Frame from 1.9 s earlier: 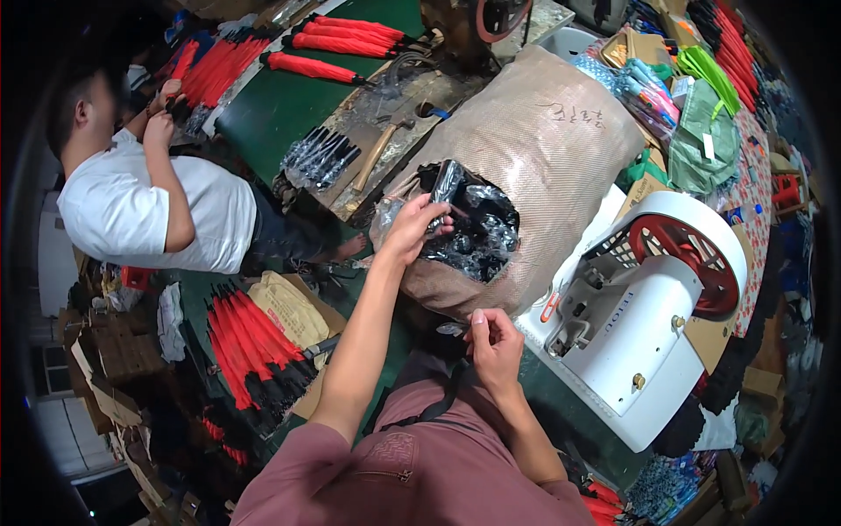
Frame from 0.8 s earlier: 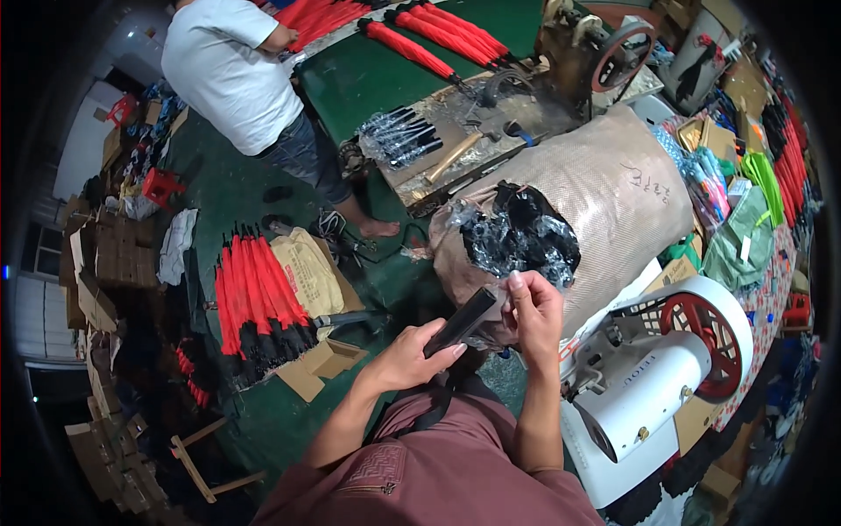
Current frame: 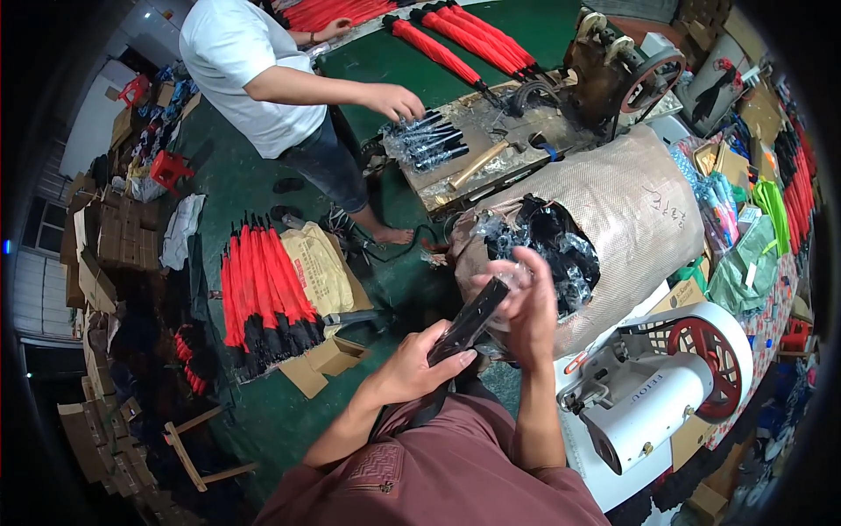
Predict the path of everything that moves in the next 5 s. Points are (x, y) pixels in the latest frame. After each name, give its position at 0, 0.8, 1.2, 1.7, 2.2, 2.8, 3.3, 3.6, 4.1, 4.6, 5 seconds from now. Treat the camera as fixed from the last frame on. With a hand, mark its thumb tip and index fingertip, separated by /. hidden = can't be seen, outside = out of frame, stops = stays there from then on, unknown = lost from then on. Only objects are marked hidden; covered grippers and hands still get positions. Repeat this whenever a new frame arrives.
black umbrella handle in plastic wrap: (470, 320) (450, 245) (425, 228) (421, 214) (449, 164) (447, 158) stops
left hand: (470, 358)/(461, 346) (419, 305)/(429, 293) (399, 290)/(386, 264) (397, 259)/(391, 233) (400, 270)/(401, 252) (392, 264)/(396, 251) (403, 267)/(407, 254) (419, 280)/(424, 270) (486, 309)/(493, 300) (561, 262)/(557, 281) (574, 263)/(565, 277)
right hand: (534, 271)/(524, 251) (426, 289)/(426, 259) (406, 255)/(404, 236) (410, 235)/(409, 244) (435, 165)/(445, 176) (434, 146)/(453, 161) (436, 167)/(454, 171) (427, 274)/(432, 272) (477, 319)/(481, 327) (491, 349)/(493, 350) (496, 363)/(497, 359)

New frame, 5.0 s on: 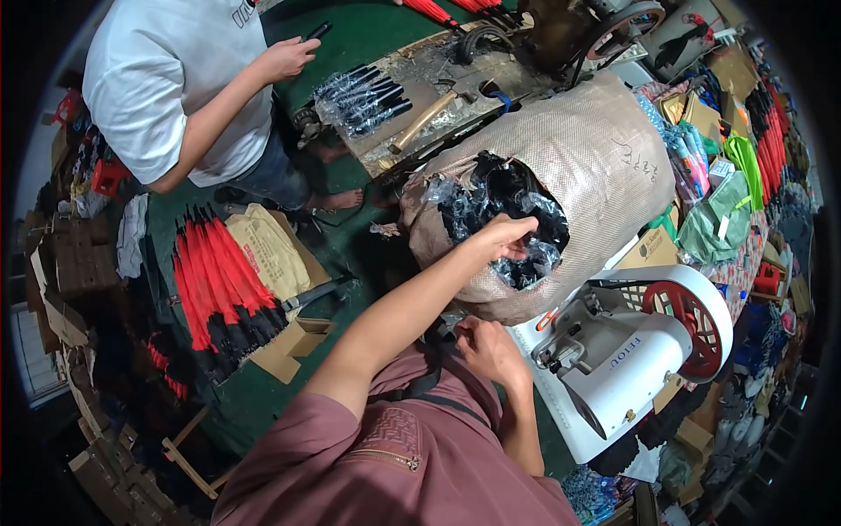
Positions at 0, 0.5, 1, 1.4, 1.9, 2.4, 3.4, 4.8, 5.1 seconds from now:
black umbrella handle in plastic wrap: (526, 237) (483, 249) (448, 296) (448, 279) (457, 238) (414, 215) (384, 92) hidden hidden
left hand: (539, 221)/(530, 236) (481, 288)/(481, 270) (447, 338)/(450, 323) (446, 318)/(447, 308) (401, 291)/(423, 280) (381, 277)/(362, 252) (328, 251)/(321, 222) (334, 284)/(332, 266) (330, 331)/(326, 321)
right hand: (466, 337)/(466, 331) (505, 281)/(491, 286) (499, 242)/(486, 259) (466, 250)/(468, 216) (423, 262)/(425, 231) (395, 240)/(396, 226) (369, 95)/(381, 103) (345, 221)/(349, 240) (329, 289)/(333, 299)

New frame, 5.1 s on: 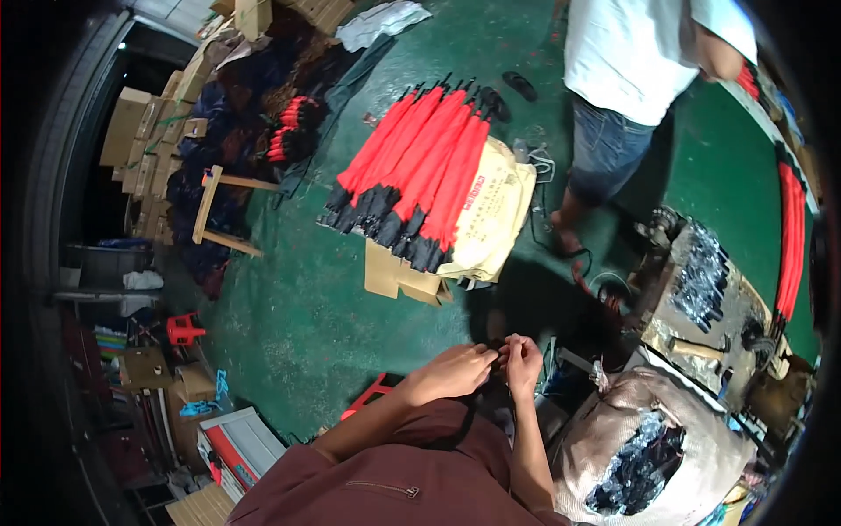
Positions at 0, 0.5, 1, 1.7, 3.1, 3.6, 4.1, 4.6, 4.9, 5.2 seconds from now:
bunch of red folded umbrellas: (440, 174) (440, 174) (457, 178) (486, 190) stops
bunch of red folded umbrellas: (401, 158) (401, 158) (401, 158) (401, 158) (401, 158) (416, 160) (429, 165) (433, 167) stops
left hand: (484, 371)/(489, 358) (395, 182)/(384, 172) (424, 187)/(406, 167) (449, 220)/(434, 197) (444, 233)/(445, 232) (379, 176)/(371, 162) (402, 204)/(407, 183) (401, 217)/(398, 202) (395, 171)/(403, 169) (201, 102)/(198, 111)
right hand: (516, 335)/(507, 341) (461, 259)/(465, 261) (461, 224)/(478, 233) (483, 240)/(510, 249) (467, 259)/(473, 265) (429, 227)/(433, 227) (417, 215)/(434, 207) (406, 224)/(426, 216) (418, 239)/(422, 232) (446, 264)/(452, 261)

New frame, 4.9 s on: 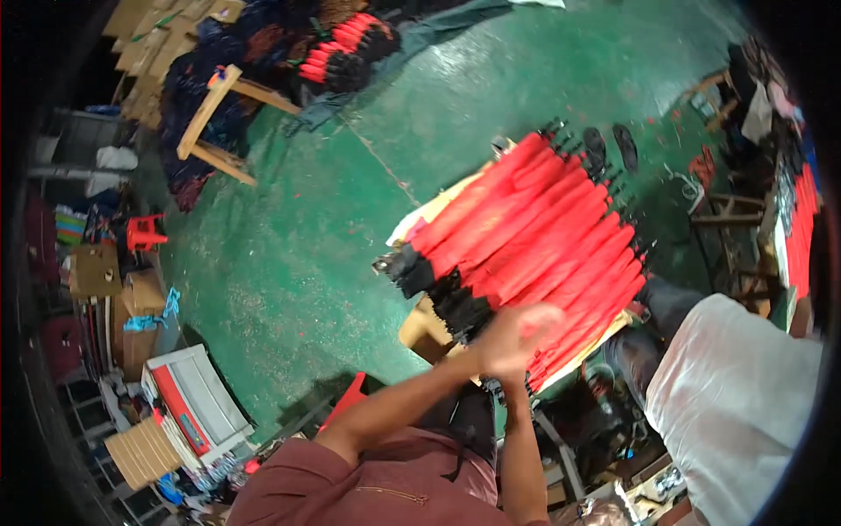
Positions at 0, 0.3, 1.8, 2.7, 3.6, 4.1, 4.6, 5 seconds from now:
right hand: (486, 342)/(490, 330) (502, 372)/(506, 365) (489, 411)/(496, 406) (472, 450)/(478, 445) (489, 467)/(486, 463) (438, 449)/(433, 444) (432, 477)/(427, 472) (437, 485)/(434, 481)

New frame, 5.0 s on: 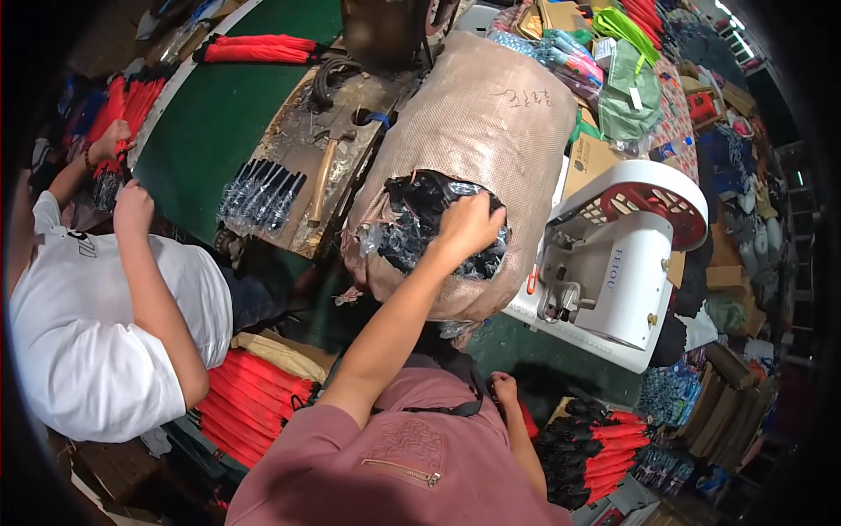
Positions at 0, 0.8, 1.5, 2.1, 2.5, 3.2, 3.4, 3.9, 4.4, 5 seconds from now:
black umbrella handle in plastic wrap: hidden (463, 236) (466, 299) (444, 288) (434, 235) (388, 241) (375, 247) (325, 254) (303, 212) (298, 196)
left hand: (500, 211)/(483, 212) (450, 240)/(444, 244) (468, 334)/(472, 306) (461, 326)/(458, 305) (400, 317)/(420, 290) (379, 327)/(355, 298) (374, 328)/(350, 297) (338, 325)/(310, 312) (309, 329)/(285, 321) (309, 339)/(300, 326)
right hand: (492, 373)/(490, 374) (496, 340)/(497, 331) (501, 254)/(477, 262) (465, 225)/(455, 194) (403, 266)/(399, 231) (374, 289)/(364, 255) (370, 289)/(355, 249) (326, 303)/(324, 301) (295, 223)/(306, 228) (277, 191)/(295, 205)

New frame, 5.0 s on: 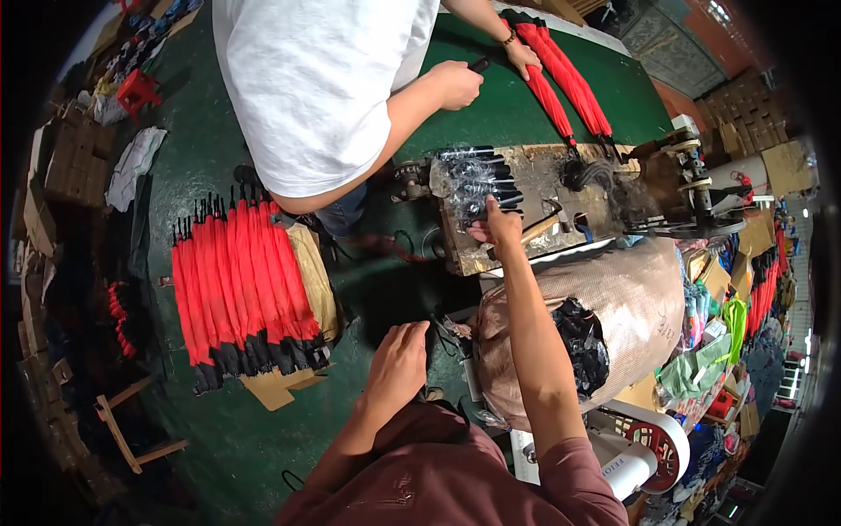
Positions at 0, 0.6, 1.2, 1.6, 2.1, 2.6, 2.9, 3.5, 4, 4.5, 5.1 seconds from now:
small red plastic stool: hidden hidden hidden hidden (396, 496) (396, 496) (396, 496) (396, 496) (371, 467) (374, 458) (383, 435)
left hand: (424, 341)/(426, 324) (428, 344)/(427, 328) (469, 374)/(462, 369) (491, 408)/(501, 407) (497, 447)/(515, 453) (381, 421)/(381, 410) (361, 444)/(346, 421) (361, 425)/(348, 397) (373, 423)/(357, 403) (382, 422)/(369, 402) (397, 403)/(384, 382)
right hand: (487, 194)/(481, 216) (500, 206)/(489, 218) (500, 348)/(490, 349) (504, 399)/(493, 402) (446, 466)/(441, 463) (426, 450)/(422, 449) (409, 454)/(409, 452) (354, 453)/(358, 449) (372, 476)/(375, 467) (378, 472)/(380, 458) (386, 437)/(393, 437)

